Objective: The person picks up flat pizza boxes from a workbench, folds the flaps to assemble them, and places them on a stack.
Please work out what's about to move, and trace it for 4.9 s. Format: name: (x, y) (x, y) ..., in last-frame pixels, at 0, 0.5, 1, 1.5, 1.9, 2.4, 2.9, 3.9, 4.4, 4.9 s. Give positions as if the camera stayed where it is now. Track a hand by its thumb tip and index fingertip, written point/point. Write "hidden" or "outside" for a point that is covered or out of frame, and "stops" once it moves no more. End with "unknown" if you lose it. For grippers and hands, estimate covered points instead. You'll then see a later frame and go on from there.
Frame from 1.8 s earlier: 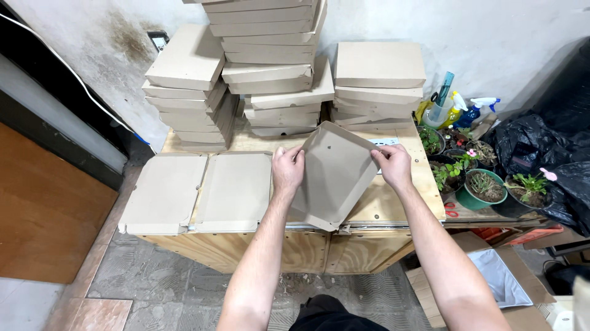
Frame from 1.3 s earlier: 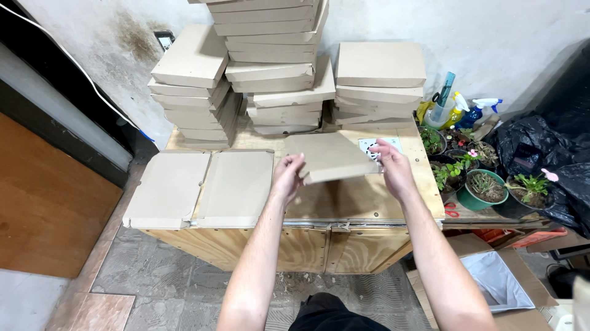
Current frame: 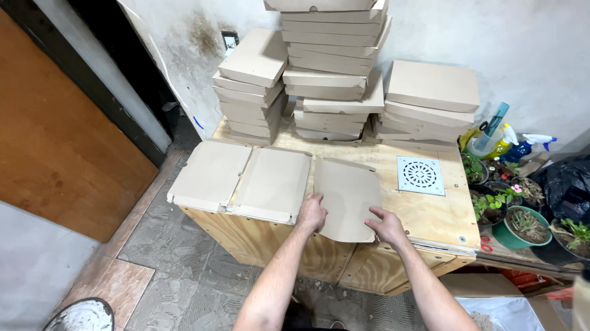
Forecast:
brown cardboard box half: (347, 199) (301, 185) (267, 178) (260, 174) (258, 173) (256, 172) (254, 172) (273, 183) stops
brown cardboard box half: (433, 85) (433, 85) (433, 85) (433, 85) (433, 85) (433, 85) (433, 85) (433, 85) (445, 77) (449, 95)
left hand: (326, 209)/(322, 194) (284, 199)/(280, 186) (256, 194)/(253, 182) (254, 192)/(252, 187) (246, 175)/(244, 176) (246, 177)/(243, 177) (252, 182)/(259, 179) (400, 133)/(403, 134) (418, 91)/(399, 81) (407, 102)/(403, 99)
right hand: (365, 222)/(369, 209) (319, 210)/(326, 196) (295, 206)/(304, 195) (288, 204)/(298, 194) (290, 205)/(302, 196) (291, 205)/(302, 196) (290, 206)/(300, 197) (444, 135)/(442, 133) (488, 99)/(506, 97) (503, 111)/(504, 115)

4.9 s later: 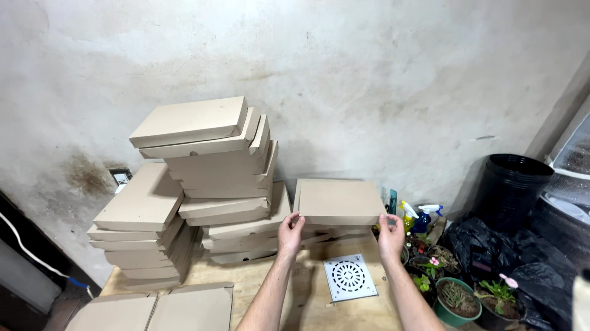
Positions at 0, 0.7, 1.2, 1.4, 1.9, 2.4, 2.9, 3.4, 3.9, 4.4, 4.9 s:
brown cardboard box half: (340, 201) (308, 283) outside outside outside outside (288, 330) (243, 307) (253, 312) (262, 307) (292, 308)
brown cardboard box half: hidden hidden hidden hidden hidden hidden outside outside outside (362, 306) (364, 321)
left hand: (304, 219)/(300, 215) (267, 330)/(252, 311) outside outside outside outside outside outside outside outside outside/(244, 322)
right hand: (384, 215)/(387, 216) (331, 313)/(361, 316) outside outside outside outside outside/(315, 324) outside outside outside (315, 328)/(309, 322)

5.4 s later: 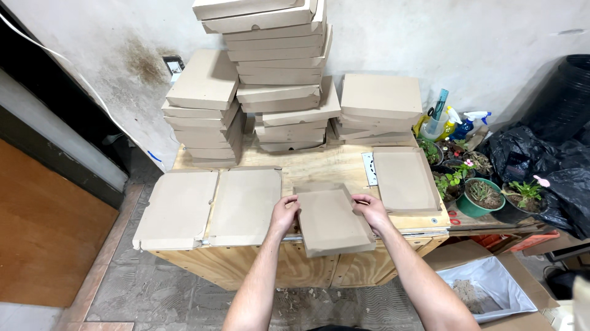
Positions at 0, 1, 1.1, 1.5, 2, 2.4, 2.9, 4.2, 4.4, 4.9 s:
brown cardboard box half: (332, 220) (343, 246) (345, 245) (346, 251) (341, 237) (344, 231) (331, 217) (326, 251) stops
left hand: (301, 204)/(300, 196) (313, 200)/(324, 190) (315, 201)/(325, 188) (316, 202)/(326, 193) (305, 200)/(304, 189) (306, 196)/(308, 192) (281, 198)/(283, 195) (309, 201)/(314, 193) (309, 204)/(317, 195) (303, 198)/(307, 192)
right hand: (350, 207)/(351, 196) (330, 183)/(328, 187) (329, 182)/(328, 182) (324, 184)/(326, 187) (327, 189)/(330, 189) (325, 199)/(323, 195) (358, 177)/(355, 173) (320, 188)/(317, 189) (317, 193)/(319, 190) (321, 182)/(321, 184)

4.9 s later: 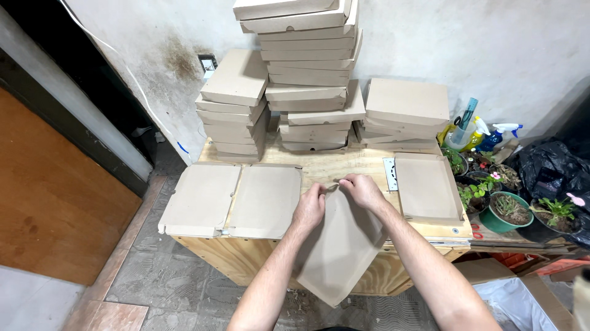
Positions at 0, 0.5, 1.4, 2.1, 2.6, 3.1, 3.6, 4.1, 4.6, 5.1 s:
brown cardboard box half: (339, 246) (335, 224) (350, 247) (347, 236) (350, 235) (343, 224) (336, 244) (338, 253) (337, 237) (339, 200)
left hand: (321, 196)/(325, 190) (299, 197)/(289, 180) (320, 200)/(333, 191) (311, 194)/(313, 183) (327, 203)/(326, 197) (308, 203)/(307, 203) (322, 204)/(334, 193) (323, 210)/(340, 197) (313, 197)/(313, 183) (308, 173)/(308, 175)
right hand: (340, 181)/(339, 183) (362, 178)/(359, 173) (335, 186)/(332, 185) (342, 191)/(344, 190) (338, 204)/(337, 201) (365, 191)/(363, 190) (342, 191)/(340, 187) (341, 194)/(340, 195) (353, 191)/(356, 186) (378, 165)/(380, 162)

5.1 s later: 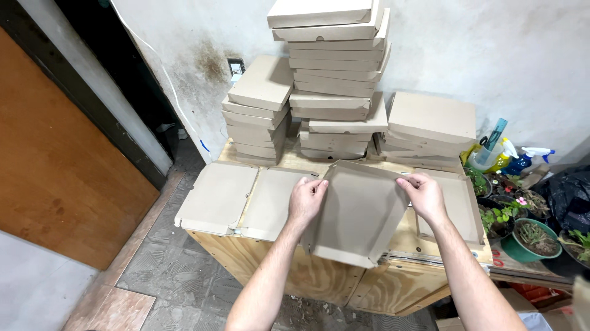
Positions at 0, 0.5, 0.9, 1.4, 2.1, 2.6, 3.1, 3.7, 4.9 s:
brown cardboard box half: (355, 212) (379, 193) (367, 187) (322, 200) (273, 200) (264, 198) (260, 198) (282, 202) (282, 202)
brown cardboard box half: (455, 207) (455, 207) (455, 207) (455, 207) (455, 207) (455, 207) (455, 207) (455, 207) (413, 224)
left hand: (326, 183)/(326, 184) (337, 179)/(338, 180) (339, 215)/(332, 196) (300, 218)/(297, 200) (262, 221)/(261, 210) (259, 212)/(258, 212) (264, 218)/(264, 220) (321, 230)/(321, 226) (368, 230)/(359, 222)
right hand: (398, 181)/(401, 178) (414, 189)/(405, 180) (403, 197)/(399, 196) (348, 220)/(348, 204) (307, 225)/(310, 215) (300, 225)/(306, 215) (295, 225)/(293, 210) (343, 231)/(351, 212) (373, 230)/(370, 223)

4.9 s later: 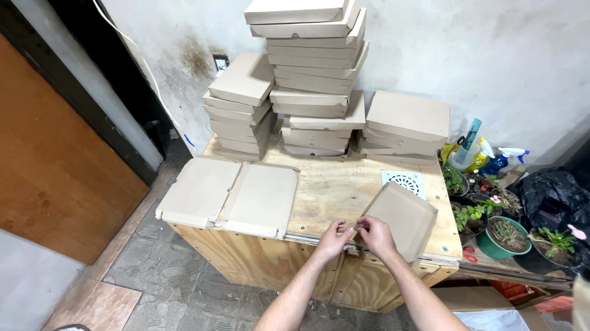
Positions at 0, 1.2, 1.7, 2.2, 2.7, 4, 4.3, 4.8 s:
brown cardboard box half: (398, 223) (347, 262) (348, 260) (351, 246) (346, 239) (335, 246) (341, 243) (347, 252)
left hand: (353, 228)/(345, 221) (328, 213)/(335, 207) (325, 212)/(331, 208) (322, 216)/(321, 208) (315, 218)/(316, 219) (322, 205)/(323, 203) (318, 206)/(316, 204) (338, 214)/(343, 204)
right hand: (358, 229)/(356, 221) (339, 203)/(337, 201) (345, 199)/(343, 200) (357, 218)/(354, 217) (374, 212)/(375, 211) (358, 212)/(359, 210) (369, 204)/(366, 200) (350, 205)/(347, 200)

